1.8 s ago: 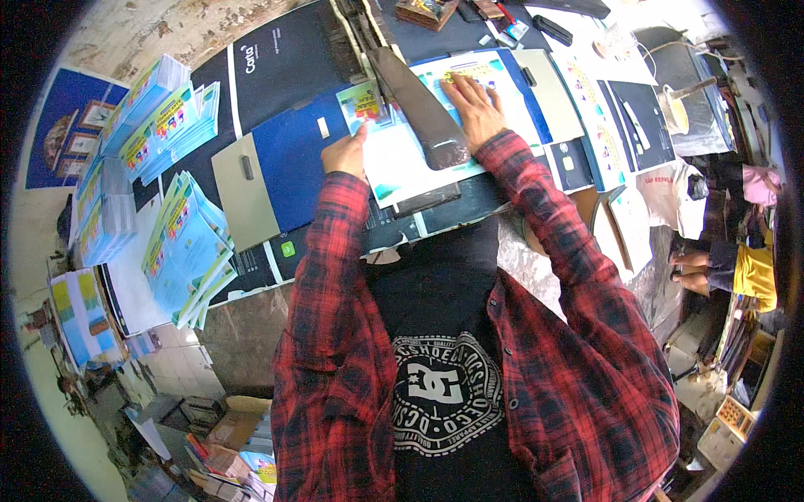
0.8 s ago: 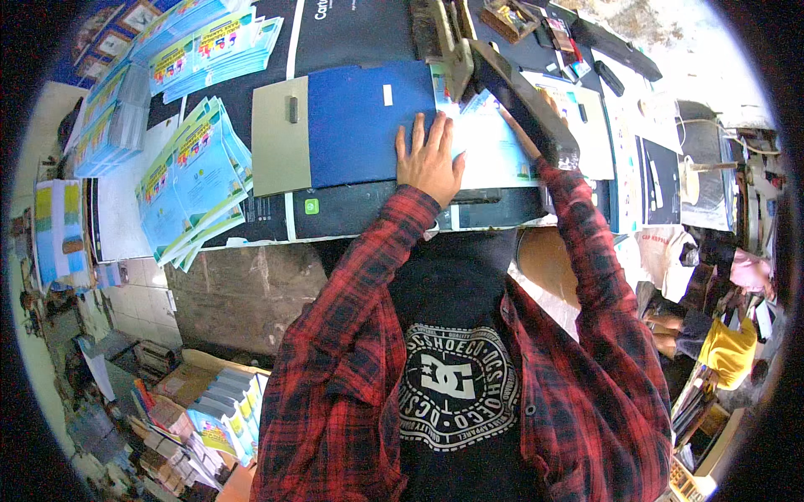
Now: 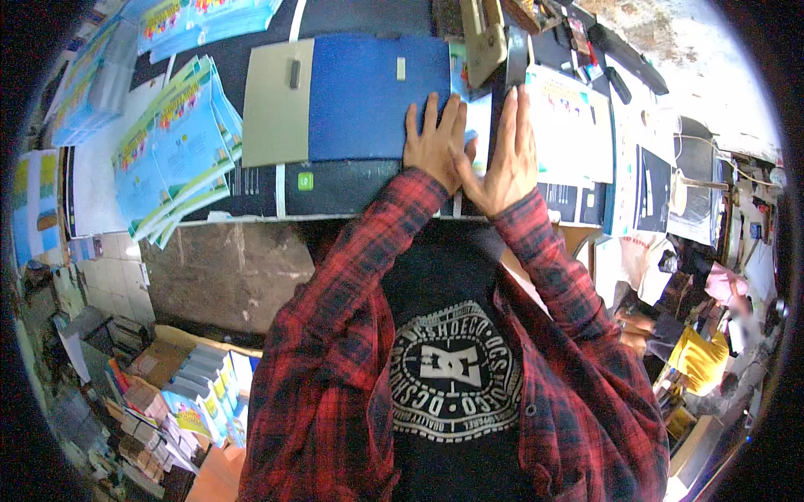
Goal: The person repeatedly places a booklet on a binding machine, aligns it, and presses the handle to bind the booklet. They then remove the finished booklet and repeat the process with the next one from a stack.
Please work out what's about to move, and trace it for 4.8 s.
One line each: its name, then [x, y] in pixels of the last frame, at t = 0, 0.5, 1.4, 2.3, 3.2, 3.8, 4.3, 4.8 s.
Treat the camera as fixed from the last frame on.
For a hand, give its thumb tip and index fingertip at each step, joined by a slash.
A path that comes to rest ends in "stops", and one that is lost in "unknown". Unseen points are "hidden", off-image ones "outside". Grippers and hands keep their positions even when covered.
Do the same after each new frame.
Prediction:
binding stapler handle: [513, 100] [565, 110] [565, 110] [565, 110] [565, 110] [565, 110] [565, 110] [515, 96]
light blue printed booklet: [525, 115] [526, 119] [490, 116] [488, 116] [409, 113] [434, 114] stops
left hand: [474, 143]/[461, 105] [477, 142]/[481, 106] [443, 134]/[436, 100] [437, 128]/[414, 90] [321, 96]/[321, 98] [434, 142]/[427, 90] [448, 142]/[424, 98] [452, 143]/[431, 96]
right hand: [459, 148]/[515, 92] [572, 121]/[602, 115] [581, 68]/[591, 34] [562, 64]/[553, 45] [447, 141]/[481, 100] [470, 140]/[495, 99] outside [457, 156]/[514, 96]

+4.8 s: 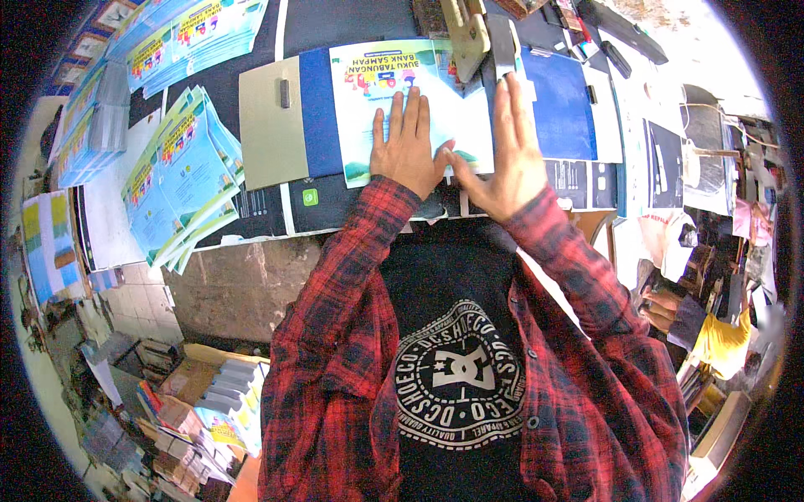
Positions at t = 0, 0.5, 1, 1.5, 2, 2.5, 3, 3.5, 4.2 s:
binding stapler handle: [506, 82] [558, 85] [558, 85] [558, 85] [501, 88] [564, 96] stops
light blue printed booklet: [436, 110] [450, 101] [415, 101] [400, 106] [398, 112] [397, 107] [203, 166] [191, 180] [191, 180]
left hand: [452, 136]/[424, 91] [450, 140]/[423, 92] [410, 140]/[381, 96] [403, 141]/[371, 97] [405, 143]/[373, 101] [304, 121]/[277, 117] [124, 189]/[139, 184] [86, 242]/[84, 214] [483, 316]/[503, 264]
right hand: [456, 152]/[504, 82] [533, 100]/[533, 98] [506, 89]/[504, 90] [555, 40]/outside [455, 152]/[492, 81] [494, 112]/[512, 77] [626, 148]/[651, 150] [624, 151]/[644, 158] [619, 145]/[641, 158]

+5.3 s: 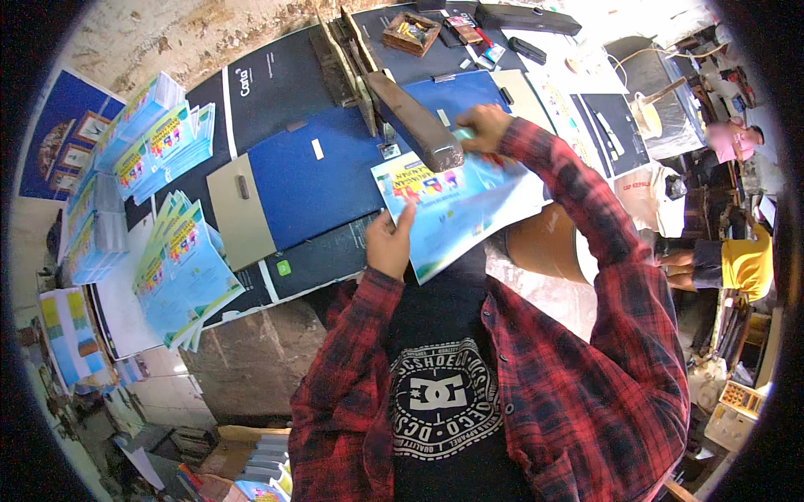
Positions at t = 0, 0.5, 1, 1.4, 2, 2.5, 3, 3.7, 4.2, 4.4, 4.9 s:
binding stapler handle: [416, 120] [416, 120] [416, 120] [416, 120] [416, 120] [416, 120] [416, 120] [416, 120] [396, 140] [396, 135] [477, 90]
light blue printed booklet: [459, 201] [435, 175] [428, 170] [388, 156] [413, 147] [421, 145] [425, 149] [438, 138] [439, 135] [440, 133] [445, 132]
left hand: [411, 205]/[413, 203] [391, 184]/[391, 181] [368, 181]/[371, 173] [322, 171]/[325, 174] [337, 157]/[342, 159] [352, 142]/[358, 144] [363, 148]/[368, 155] [405, 182]/[373, 157] [407, 185]/[378, 157] [404, 184]/[375, 155] [408, 179]/[389, 149]
right hand: [458, 145]/[464, 134] [460, 157]/[470, 133] [431, 156]/[448, 121] [410, 143]/[422, 107] [428, 129]/[441, 96] [424, 129]/[444, 95] [415, 136]/[437, 95] [448, 37]/[456, 2] [371, 198]/[396, 128] [373, 195]/[392, 122] [494, 119]/[510, 90]

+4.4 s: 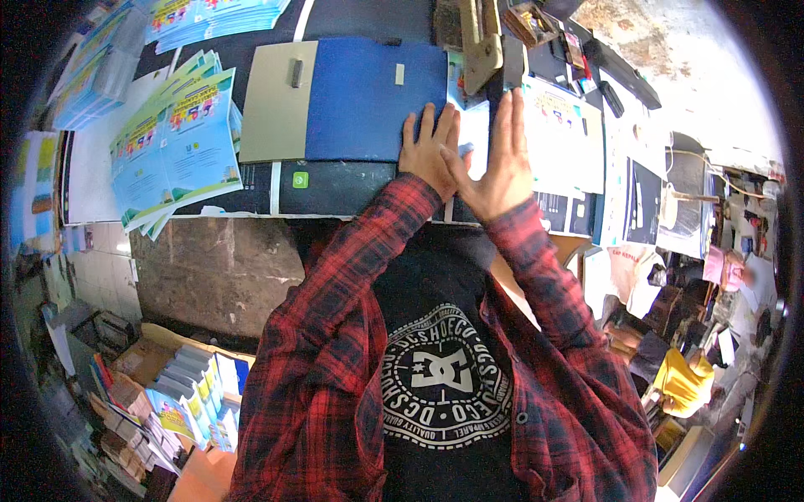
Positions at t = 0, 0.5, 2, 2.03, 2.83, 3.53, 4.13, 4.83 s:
binding stapler handle: [509, 107] [555, 106] [529, 103] [540, 98] [554, 113] [554, 113] [509, 104] [562, 115]
light blue printed booklet: [524, 125] [514, 126] [479, 119] [480, 121] [400, 115] [440, 116] [442, 114] [446, 115]
left hand: [467, 153]/[454, 110] [471, 149]/[469, 112] [436, 138]/[425, 104] [437, 139]/[424, 105] [319, 97]/[321, 102] [447, 153]/[432, 108] stops
right hand: [453, 148]/[513, 93] [557, 139]/[583, 123] [502, 124]/[527, 77] [534, 108]/[533, 71] [426, 145]/[460, 109] [475, 134]/[503, 100] [451, 148]/[511, 96] [547, 125]/[541, 116]

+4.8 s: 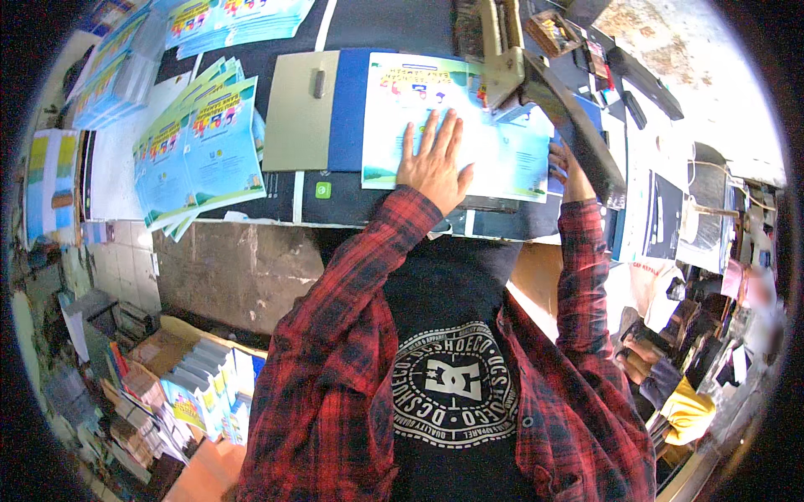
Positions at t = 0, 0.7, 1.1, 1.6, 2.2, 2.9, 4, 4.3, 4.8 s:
binding stapler handle: [579, 131] [579, 131] [541, 113] [537, 128] [573, 134] stops
light blue printed booklet: [467, 128] [422, 120] [418, 123] [420, 126] [391, 148] [199, 157] stops
light blue printed booklet: [637, 196] [637, 196] [637, 196] [637, 196] [637, 196] [625, 204] [525, 177] [522, 168] [522, 148]
left hand: [470, 166]/[457, 119] [433, 159]/[415, 114] [428, 156]/[408, 114] [427, 156]/[408, 114] [294, 126]/[294, 131] [123, 144]/[127, 124] [470, 155]/[470, 153] [453, 144]/[454, 136] [436, 107]/[432, 113]
right hand: [569, 137]/[563, 127] [567, 122]/[553, 117] [489, 160]/[539, 97] [507, 159]/[541, 107] [520, 167]/[531, 143] [622, 199]/[638, 213] [542, 137]/[563, 113] [534, 157]/[555, 138] [525, 127]/[550, 107]

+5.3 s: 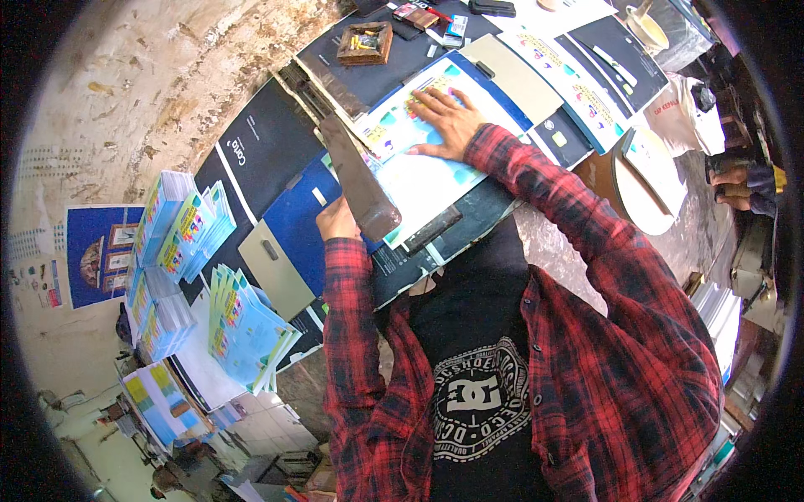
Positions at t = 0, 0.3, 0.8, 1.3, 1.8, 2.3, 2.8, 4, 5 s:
binding stapler handle: [361, 179] [361, 179] [361, 179] [361, 179] [361, 179] [379, 169] [425, 113] [361, 157] [453, 97]
light blue printed booklet: [427, 151] [423, 147] [420, 150] [403, 163] [391, 170] [390, 176] [389, 173] [363, 199] [395, 178]
left hand: [348, 185]/[355, 184] [359, 176]/[358, 175] [351, 184]/[356, 184] [395, 204]/[367, 185] [402, 198]/[374, 180] [401, 197]/[374, 178] [403, 197]/[378, 175] [373, 219]/[354, 199] [357, 202]/[343, 203]
right hand: [414, 152]/[409, 102] [429, 137]/[431, 88] [422, 137]/[426, 86] [413, 142]/[418, 92] [333, 129]/[277, 123] [387, 228]/[369, 165] [420, 86]/[430, 68] [335, 192]/[316, 137] [448, 138]/[447, 101]

